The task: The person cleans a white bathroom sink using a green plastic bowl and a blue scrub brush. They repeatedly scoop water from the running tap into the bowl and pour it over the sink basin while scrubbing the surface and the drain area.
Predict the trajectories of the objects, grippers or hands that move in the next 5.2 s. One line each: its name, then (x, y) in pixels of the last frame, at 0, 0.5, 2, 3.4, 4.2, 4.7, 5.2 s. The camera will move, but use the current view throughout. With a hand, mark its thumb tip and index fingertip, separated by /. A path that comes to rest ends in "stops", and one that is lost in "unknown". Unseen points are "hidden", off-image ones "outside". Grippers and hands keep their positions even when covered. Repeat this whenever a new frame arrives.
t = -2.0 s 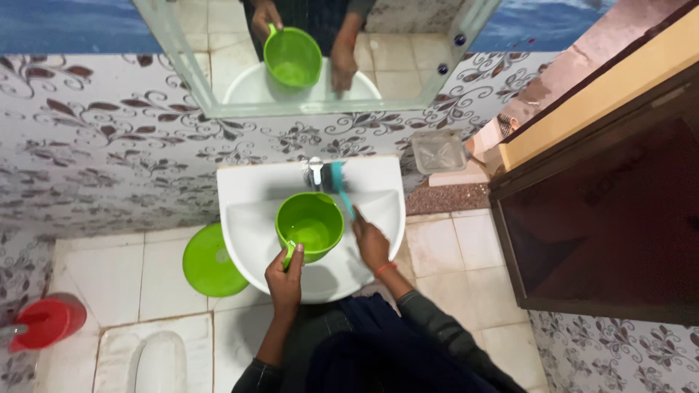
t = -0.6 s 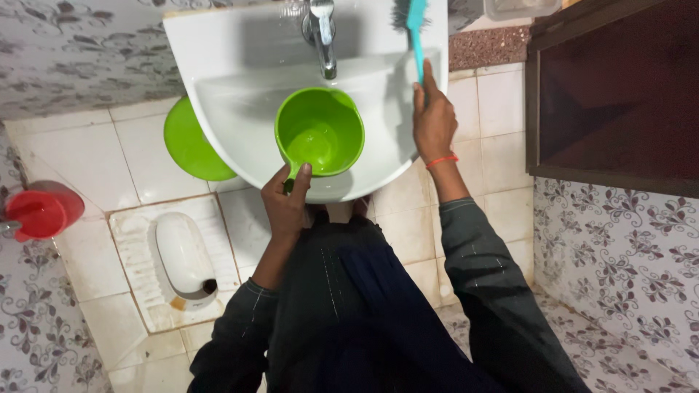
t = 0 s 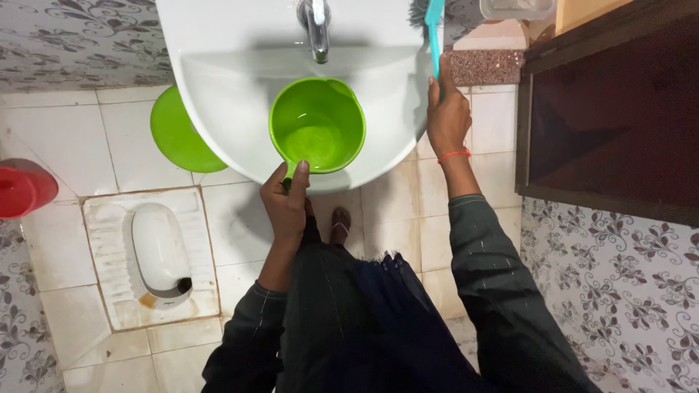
green plastic mug with handle: (317, 126) (311, 122) (304, 118) (308, 123) (315, 102) (312, 96) (330, 108)
blue scrub brush: (435, 46) (369, 53) (389, 53) (385, 72) (415, 68) (399, 66) (368, 76)
left hand: (304, 164)/(308, 182) (299, 162)/(305, 176) (293, 161)/(300, 175) (293, 161)/(297, 182) (302, 140)/(311, 153) (320, 142)/(326, 142) (315, 143)/(327, 153)
right hand: (428, 78)/(441, 53) (373, 87)/(382, 56) (392, 87)/(403, 58) (388, 110)/(397, 85) (421, 102)/(426, 77) (408, 101)/(411, 72) (381, 110)/(383, 81)

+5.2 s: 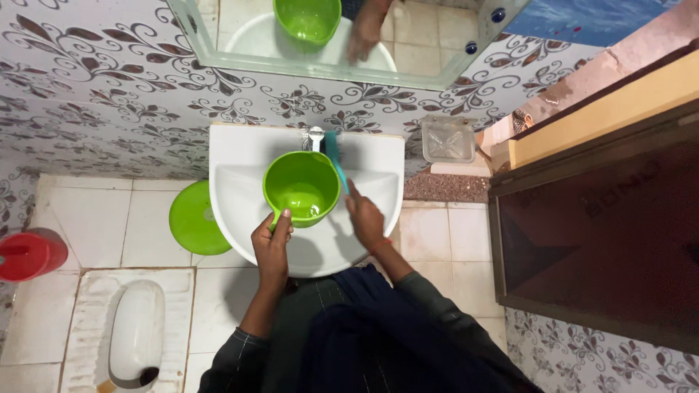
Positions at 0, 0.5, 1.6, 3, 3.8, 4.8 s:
green plastic mug with handle: (301, 189) (277, 188) (290, 183) (282, 190) (284, 193) (281, 197)
blue scrub brush: (341, 174) (385, 170) (345, 178) (338, 170) (342, 177) (363, 183)
left hand: (287, 213)/(295, 222) (264, 212)/(271, 229) (273, 206)/(280, 225) (269, 217)/(277, 234) (271, 219)/(277, 237) (269, 225)/(278, 236)
right hand: (349, 199)/(352, 179) (385, 196)/(392, 179) (350, 204)/(355, 184) (343, 199)/(347, 180) (348, 204)/(352, 184) (376, 210)/(374, 191)

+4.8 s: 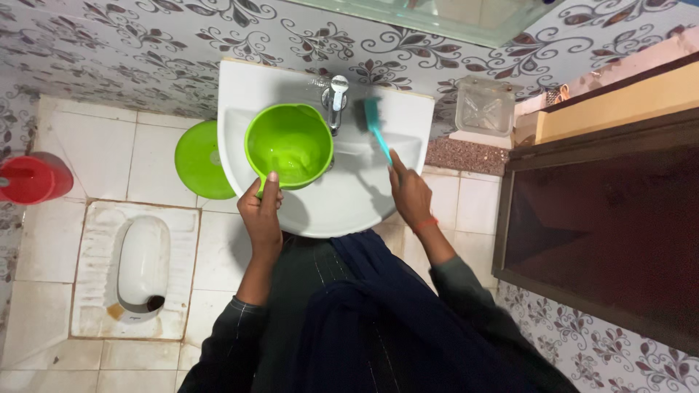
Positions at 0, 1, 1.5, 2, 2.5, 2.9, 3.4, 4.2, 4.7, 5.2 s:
green plastic mug with handle: (288, 146) (231, 138) (225, 135) (222, 133) (211, 128) (222, 131) (238, 134) (262, 140) (279, 145) (314, 143)
blue scrub brush: (380, 140) (325, 122) (323, 132) (302, 121) (239, 83) (318, 155) (297, 139) (347, 99) (378, 110) (381, 141)
left hand: (274, 176)/(282, 188) (214, 167)/(224, 180) (207, 163)/(215, 175) (202, 161)/(212, 173) (192, 158)/(202, 169) (201, 158)/(212, 170) (215, 162)/(223, 175) (244, 170)/(253, 187) (265, 178)/(276, 190) (299, 171)/(308, 184)
right hand: (389, 171)/(391, 150) (325, 161)/(334, 137) (322, 172)/(332, 148) (306, 162)/(312, 138) (271, 146)/(275, 144) (324, 194)/(329, 174) (307, 178)/(312, 154) (358, 137)/(361, 114) (388, 149)/(390, 126) (394, 169)/(395, 147)

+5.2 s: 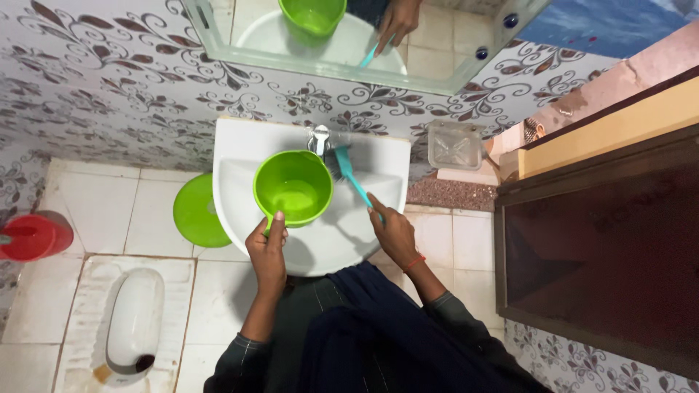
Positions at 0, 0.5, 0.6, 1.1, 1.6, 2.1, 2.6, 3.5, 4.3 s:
green plastic mug with handle: (293, 189) (304, 189) (302, 189) (316, 182) (319, 181) (322, 178) (328, 177) (306, 183) (265, 190)
blue scrub brush: (356, 184) (379, 182) (407, 184) (354, 191) (397, 179) (402, 175) (334, 143) (346, 206) (305, 220)
left hand: (280, 215)/(289, 226) (291, 213)/(299, 228) (290, 212)/(298, 227) (301, 203)/(306, 223) (304, 200)/(312, 215) (307, 197)/(313, 214) (311, 197)/(315, 214) (286, 201)/(290, 219) (245, 211)/(253, 225)
right hand: (370, 209)/(369, 189) (387, 207)/(389, 191) (411, 209)/(415, 195) (361, 211)/(361, 194) (400, 206)/(404, 191) (402, 200)/(407, 183) (348, 204)/(351, 192) (349, 230)/(352, 215) (305, 205)/(303, 208)

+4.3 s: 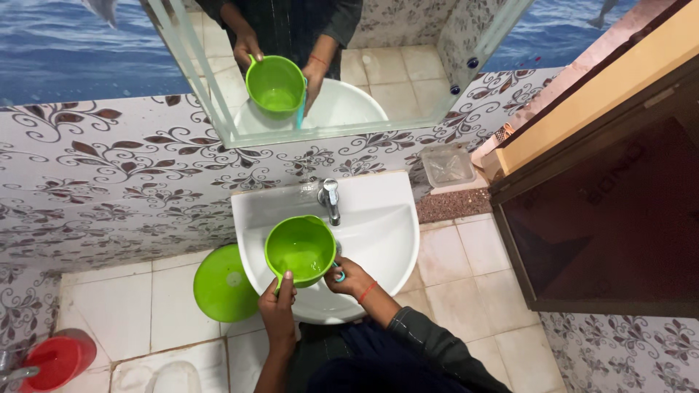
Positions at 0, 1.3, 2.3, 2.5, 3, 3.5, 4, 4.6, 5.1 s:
green plastic mug with handle: (300, 251) (288, 269) (320, 271) (321, 268) (317, 257) (322, 252) (328, 247) (326, 249) (325, 254)
blue scrub brush: (335, 266) (379, 246) (384, 238) (350, 246) (401, 235) (401, 239) (402, 243) (369, 279) (349, 285)
left hand: (288, 275)/(297, 287) (277, 297)/(286, 304) (312, 301)/(322, 309) (314, 298)/(324, 303) (310, 285)/(320, 296) (314, 279)/(323, 285) (319, 274)/(327, 285) (319, 273)/(326, 287) (318, 279)/(327, 288)
right hand: (331, 253)/(330, 256) (388, 247)/(385, 253) (395, 240)/(396, 242) (355, 243)/(355, 249) (417, 233)/(417, 242) (329, 271)/(326, 271) (414, 249)/(409, 245) (384, 285)/(383, 283) (361, 293)/(358, 286)

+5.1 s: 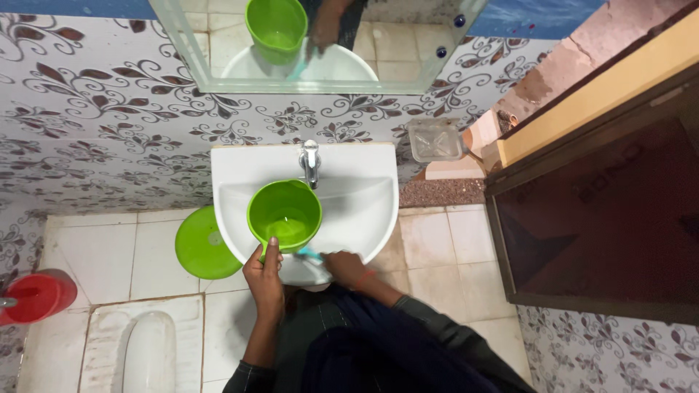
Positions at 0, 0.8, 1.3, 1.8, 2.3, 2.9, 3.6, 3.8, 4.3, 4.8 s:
green plastic mug with handle: (284, 216) (268, 216) (275, 209) (282, 212) (289, 215) (284, 220) (293, 215) stops
blue scrub brush: (317, 257) (310, 245) (360, 222) (389, 194) (336, 201) (372, 181) (383, 174) (335, 182) (397, 178) (371, 171)
left hand: (273, 240)/(283, 250) (258, 241)/(268, 254) (265, 232)/(275, 243) (270, 237)/(277, 248) (277, 239)/(285, 253) (274, 241)/(282, 252) (281, 237)/(290, 247) (283, 235)/(291, 246) (287, 232)/(295, 245) (284, 232)/(292, 238)
right hand: (327, 265)/(325, 258) (319, 254)/(316, 245) (365, 234)/(367, 233) (395, 220)/(399, 207) (346, 226)/(349, 209) (377, 205)/(382, 190) (384, 199)/(390, 188) (345, 209)/(348, 195) (403, 205)/(408, 190) (373, 202)/(380, 184)

